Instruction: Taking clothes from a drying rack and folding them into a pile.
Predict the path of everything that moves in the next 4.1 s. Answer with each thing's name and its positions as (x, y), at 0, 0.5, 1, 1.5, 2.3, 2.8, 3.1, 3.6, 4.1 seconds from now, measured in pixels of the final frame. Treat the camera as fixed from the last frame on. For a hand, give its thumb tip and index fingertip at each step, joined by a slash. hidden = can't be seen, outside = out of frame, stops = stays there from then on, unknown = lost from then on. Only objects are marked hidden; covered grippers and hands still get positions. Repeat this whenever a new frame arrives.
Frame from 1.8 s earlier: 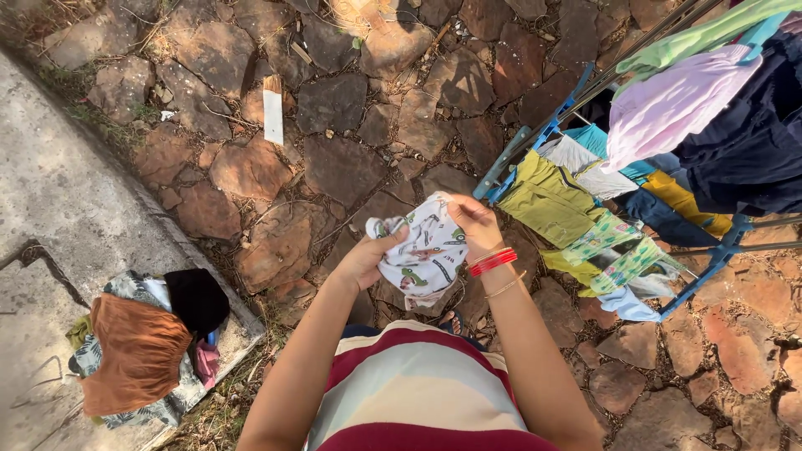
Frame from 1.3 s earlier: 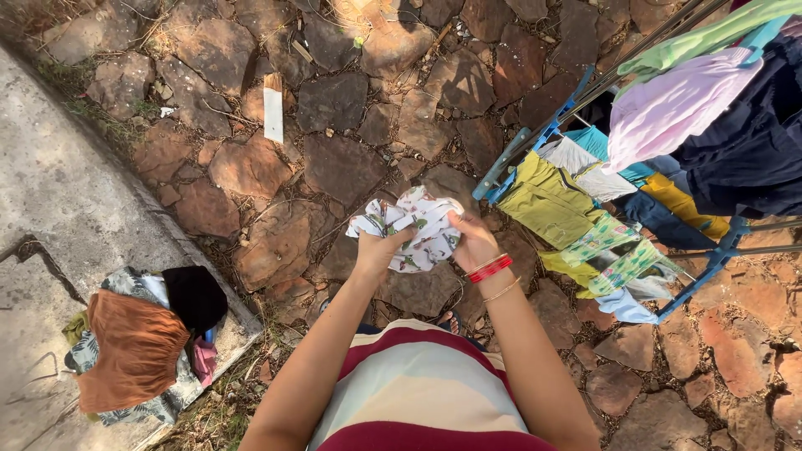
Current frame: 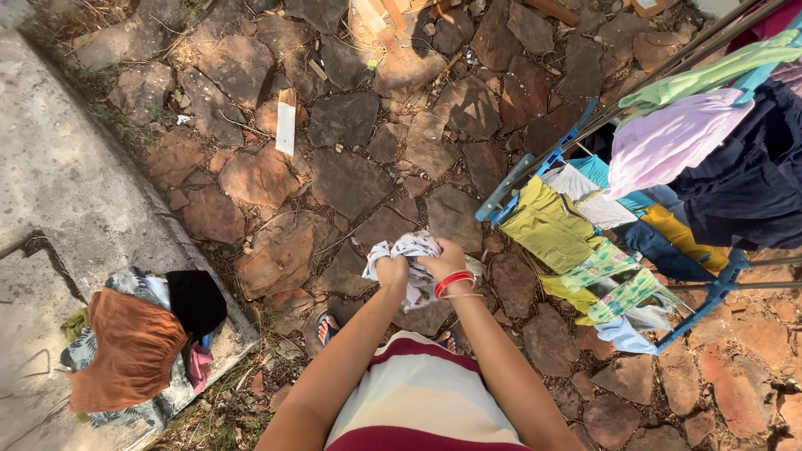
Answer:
white animal-print baby garment: (409, 263) (410, 260) (424, 268) (412, 230) (259, 88) (319, 322) (159, 320) (96, 444) (96, 383)
left hand: (399, 259)/(391, 252) (410, 234)/(407, 235) (388, 236)/(381, 234) (356, 210)/(357, 208) (267, 297)/(263, 279) (234, 337)/(220, 322) (122, 392)/(183, 355) outside (106, 389)/(123, 379)
right hand: (419, 258)/(425, 250) (423, 260)/(418, 252) (449, 233)/(431, 230) (470, 209)/(465, 205) (250, 138)/(257, 147) (224, 291)/(242, 292) (169, 367)/(174, 363) (119, 399)/(118, 392) (150, 297)/(156, 285)

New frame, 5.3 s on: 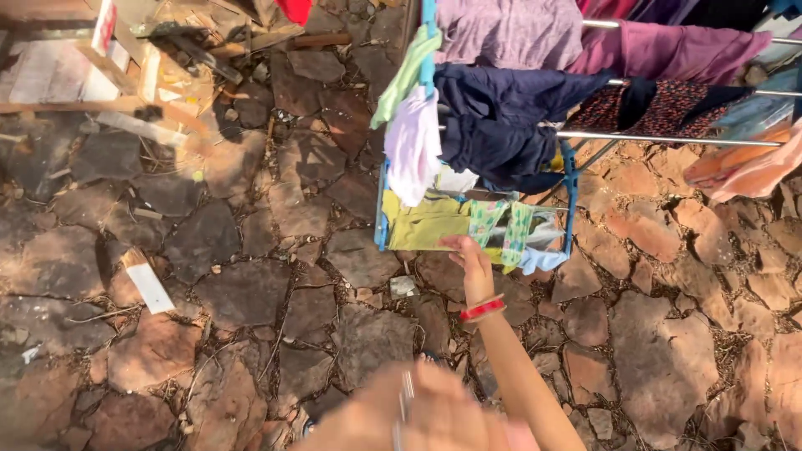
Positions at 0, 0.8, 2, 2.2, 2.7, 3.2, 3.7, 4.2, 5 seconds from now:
lilac baby garment: (412, 144) (380, 153) (211, 321) (191, 403) outside outside outside outside outside
light green baby underwear: (403, 78) (403, 78) (339, 306) (314, 328) (329, 394) outside outside (196, 418) (272, 401)
left hand: (384, 425)/(488, 396) (362, 165)/(370, 159) (161, 310)/(160, 298) (97, 404)/(106, 386) outside outside outside outside outside/(220, 409)
right hand: (467, 235)/(447, 237) (417, 117)/(415, 108) (254, 312)/(234, 307) (234, 360)/(233, 353) (250, 431)/(255, 418) outside outside (180, 417)/(165, 414) (291, 341)/(272, 353)

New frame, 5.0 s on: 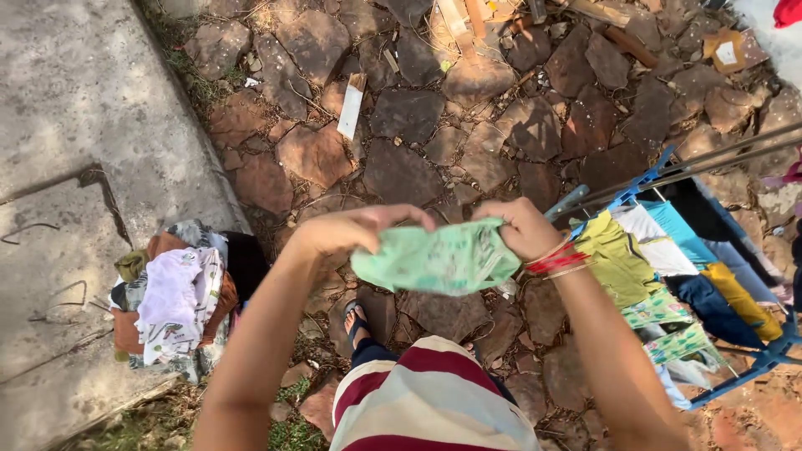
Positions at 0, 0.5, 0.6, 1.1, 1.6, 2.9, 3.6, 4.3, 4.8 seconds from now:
light green baby underwear: (436, 258) (428, 219) (431, 213) (449, 198) (405, 223) (257, 369) stops
red baby underwear: (788, 11) (788, 11) (788, 11) (788, 11) (788, 11) (788, 11) (788, 11) outside outside
left hand: (397, 264)/(431, 229) (380, 218)/(376, 216) (375, 198)/(369, 196) (382, 180)/(405, 179) (346, 238)/(356, 221) (201, 284)/(187, 271) (589, 127)/(602, 112) outside outside
right hand: (489, 229)/(466, 225) (477, 256)/(481, 254) (474, 266)/(471, 258) (522, 205)/(497, 186) (463, 237)/(460, 233) (276, 212)/(265, 199) (642, 143)/(645, 131) outside outside

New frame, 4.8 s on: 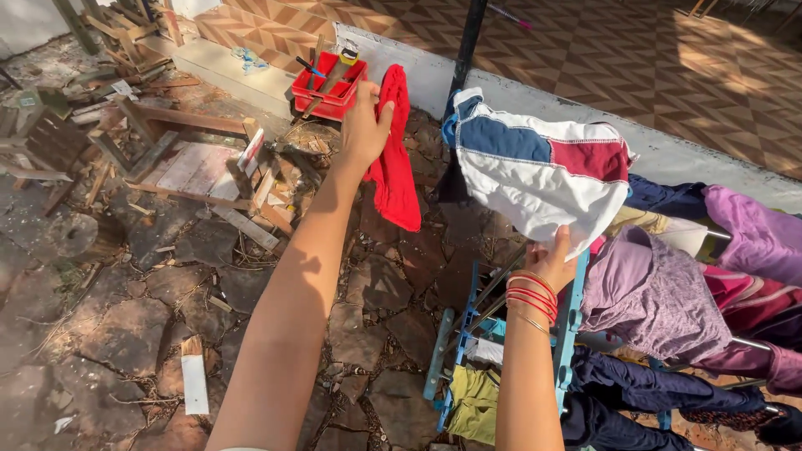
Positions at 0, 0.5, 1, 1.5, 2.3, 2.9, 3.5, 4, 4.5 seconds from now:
red baby underwear: (395, 157) (311, 304) (186, 437) outside outside outside outside outside outside
white striped Burberry T-shirt: (539, 169) (562, 207) stops
left hand: (389, 100)/(375, 87) (308, 248)/(289, 215) outside/(144, 424) outside outside outside outside outside outside
right hand: (566, 229)/(564, 229) (325, 310)/(326, 272) (265, 412)/(292, 400) outside outside outside outside outside outside

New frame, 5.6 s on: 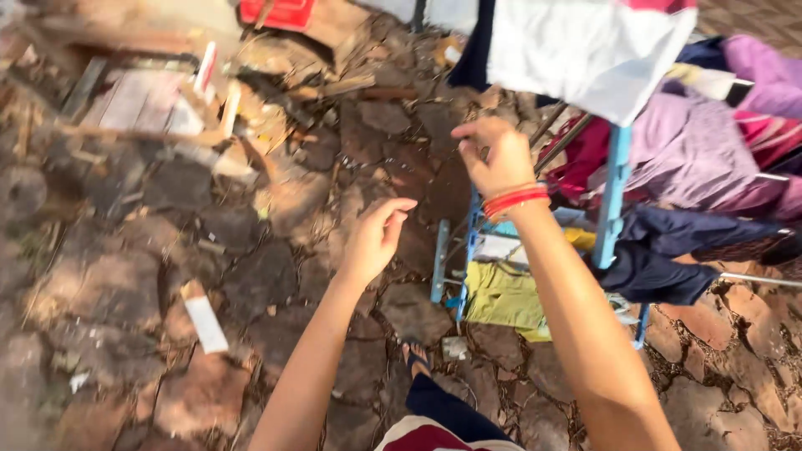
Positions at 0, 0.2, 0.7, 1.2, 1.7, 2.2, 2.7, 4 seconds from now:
white striped Burberry T-shirt: (583, 53) (579, 45) (565, 39) (397, 203) (314, 342) (339, 385) (351, 380) (377, 442)
left hand: (397, 214)/(406, 202) (478, 121)/(478, 99) (475, 55)/(483, 60) (360, 179)/(352, 180) (269, 309)/(307, 291) (298, 391)/(311, 375) (326, 394)/(319, 367) outside/(367, 435)
right hand: (465, 146)/(457, 133) (591, 45)/(603, 27) (625, 28)/(647, 12) (418, 252)/(428, 218) (340, 323)/(339, 317) (367, 290)/(355, 307) (371, 307)/(361, 317) (371, 415)/(383, 389)

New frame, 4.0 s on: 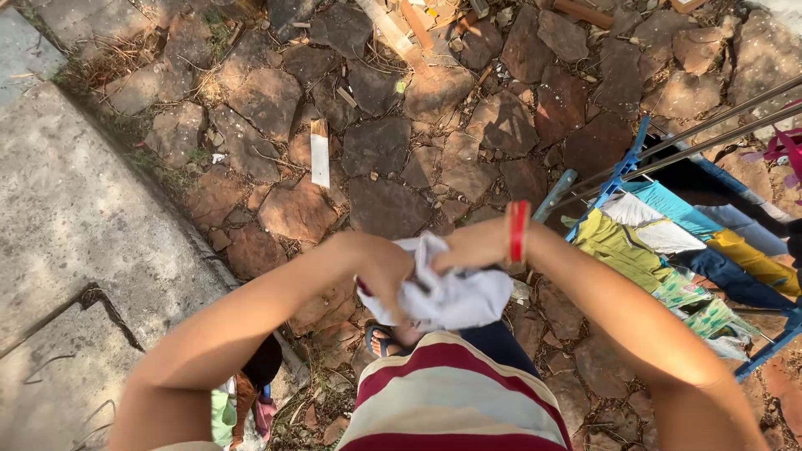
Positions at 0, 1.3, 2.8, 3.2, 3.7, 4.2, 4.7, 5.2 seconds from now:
white striped Burberry T-shirt: (445, 288) (442, 262) (424, 140) (408, 306) (278, 293) (116, 422) (155, 418) (155, 418)
left hand: (416, 317)/(426, 290) (394, 260)/(403, 254) (349, 118)/(351, 122) (335, 279)/(339, 264) (216, 349)/(201, 350) outside (256, 403)/(249, 384) (405, 185)/(419, 172)
right hand: (440, 273)/(454, 264) (474, 265)/(481, 249) (512, 98)/(511, 86) (456, 245)/(460, 243) (293, 240)/(294, 232) (179, 367)/(168, 368) (278, 324)/(270, 323) (468, 158)/(460, 153)

